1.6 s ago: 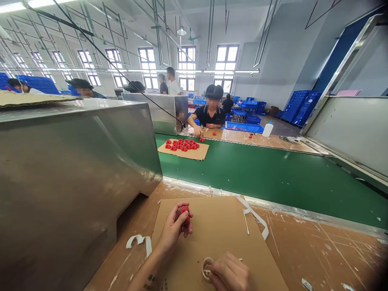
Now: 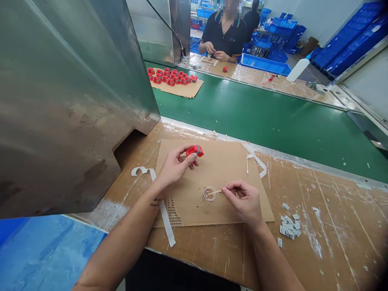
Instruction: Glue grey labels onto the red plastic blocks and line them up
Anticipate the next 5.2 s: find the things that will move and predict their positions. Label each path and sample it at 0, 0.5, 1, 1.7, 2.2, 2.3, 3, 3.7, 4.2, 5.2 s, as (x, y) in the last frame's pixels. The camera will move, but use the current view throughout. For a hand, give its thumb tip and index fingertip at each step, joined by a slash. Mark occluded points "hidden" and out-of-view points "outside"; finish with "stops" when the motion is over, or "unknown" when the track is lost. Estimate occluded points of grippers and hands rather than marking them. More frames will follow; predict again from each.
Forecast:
red plastic block: (194, 152) (196, 154) (212, 174) (213, 176) (213, 176) (212, 175) (208, 170) (204, 162) (219, 173) (220, 179)
cotton swab: (216, 192) (216, 192) (231, 182) (227, 183) (229, 182) (229, 182) (237, 187) (212, 200) stops
left hand: (198, 155)/(199, 147) (201, 161)/(199, 147) (217, 181)/(215, 171) (218, 183)/(217, 174) (218, 182)/(218, 175) (217, 181)/(218, 174) (213, 176)/(213, 169) (209, 170)/(206, 152) (216, 183)/(221, 162) (221, 192)/(225, 177)
right hand: (222, 188)/(225, 192) (225, 187)/(229, 191) (242, 180)/(249, 183) (236, 182)/(240, 186) (237, 182)/(241, 187) (237, 183)/(241, 188) (242, 189)/(247, 194) (299, 210)/(294, 207) (251, 192)/(243, 185) (230, 190)/(229, 185)

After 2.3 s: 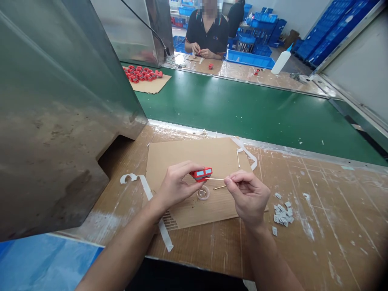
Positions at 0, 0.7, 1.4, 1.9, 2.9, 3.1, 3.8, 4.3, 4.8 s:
red plastic block: (202, 174) (197, 170) (192, 162) (207, 171) (209, 177) (210, 179) (211, 185) (209, 188) (209, 188)
cotton swab: (216, 179) (225, 183) (203, 199) (203, 199) (203, 199) (203, 199) hidden hidden hidden
small grey label: hidden hidden hidden hidden (216, 182) (214, 185) (213, 191) (217, 190) (216, 193)
left hand: (207, 179)/(207, 172) (203, 174)/(202, 167) (198, 169)/(193, 151) (206, 182)/(207, 160) (211, 189)/(213, 174) (211, 192)/(213, 173) (216, 201)/(210, 180) (222, 209)/(211, 186) (222, 209)/(210, 189)
right hand: (226, 179)/(230, 183) (231, 185)/(236, 189) (289, 197)/(285, 195) (239, 186)/(231, 181) (219, 187)/(216, 182) (220, 188)/(215, 186) (219, 195)/(215, 191) stops

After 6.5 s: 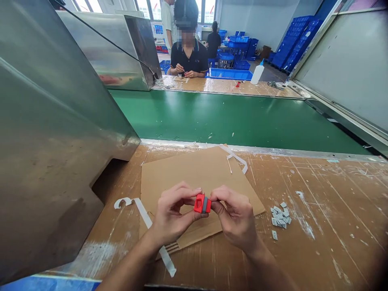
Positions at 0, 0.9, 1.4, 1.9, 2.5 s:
red plastic block: (202, 205) (203, 216) (202, 222) (201, 221) (201, 216)
left hand: (207, 214)/(205, 194) (204, 215)/(207, 206) (205, 220)/(208, 213) (206, 221)/(208, 212) (205, 219)/(205, 208)
right hand: (211, 200)/(208, 205) (215, 213)/(208, 216) (216, 218)/(213, 228) (218, 217)/(219, 237) (216, 215)/(214, 226)

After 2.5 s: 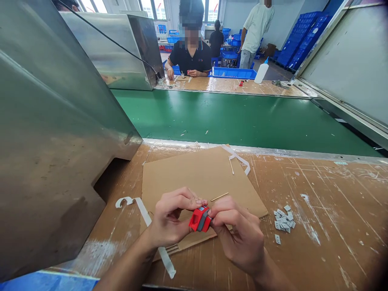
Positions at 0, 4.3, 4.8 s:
red plastic block: (201, 219) hidden (343, 216)

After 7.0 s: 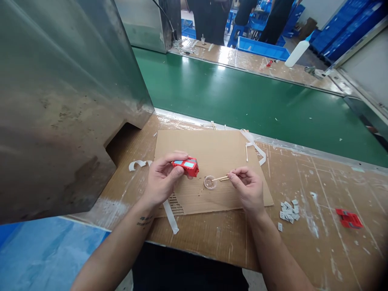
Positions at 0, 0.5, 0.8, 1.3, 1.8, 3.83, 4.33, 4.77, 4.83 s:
red plastic block: (349, 218) (349, 218) (349, 218) (349, 218) (349, 218) (349, 218) (351, 219) outside outside
red plastic block: (186, 167) (185, 173) (194, 170) (210, 183) (209, 184) hidden hidden hidden (186, 160)
cotton swab: (221, 178) (221, 177) (234, 175) (225, 188) (223, 188) (215, 195) stops
plain cardboard sheet: hidden hidden hidden (258, 103) (258, 103) outside outside stops
left hand: (183, 169)/(186, 159) (199, 179)/(187, 165) (203, 179)/(199, 164) (216, 190)/(215, 179) (215, 191)/(214, 180) unknown
right hand: (229, 174)/(232, 175) (229, 173)/(233, 174) (246, 173)/(250, 174) (237, 188)/(243, 191) (231, 189)/(235, 192) outside (345, 218)/(350, 216) outside (356, 212)/(357, 207)

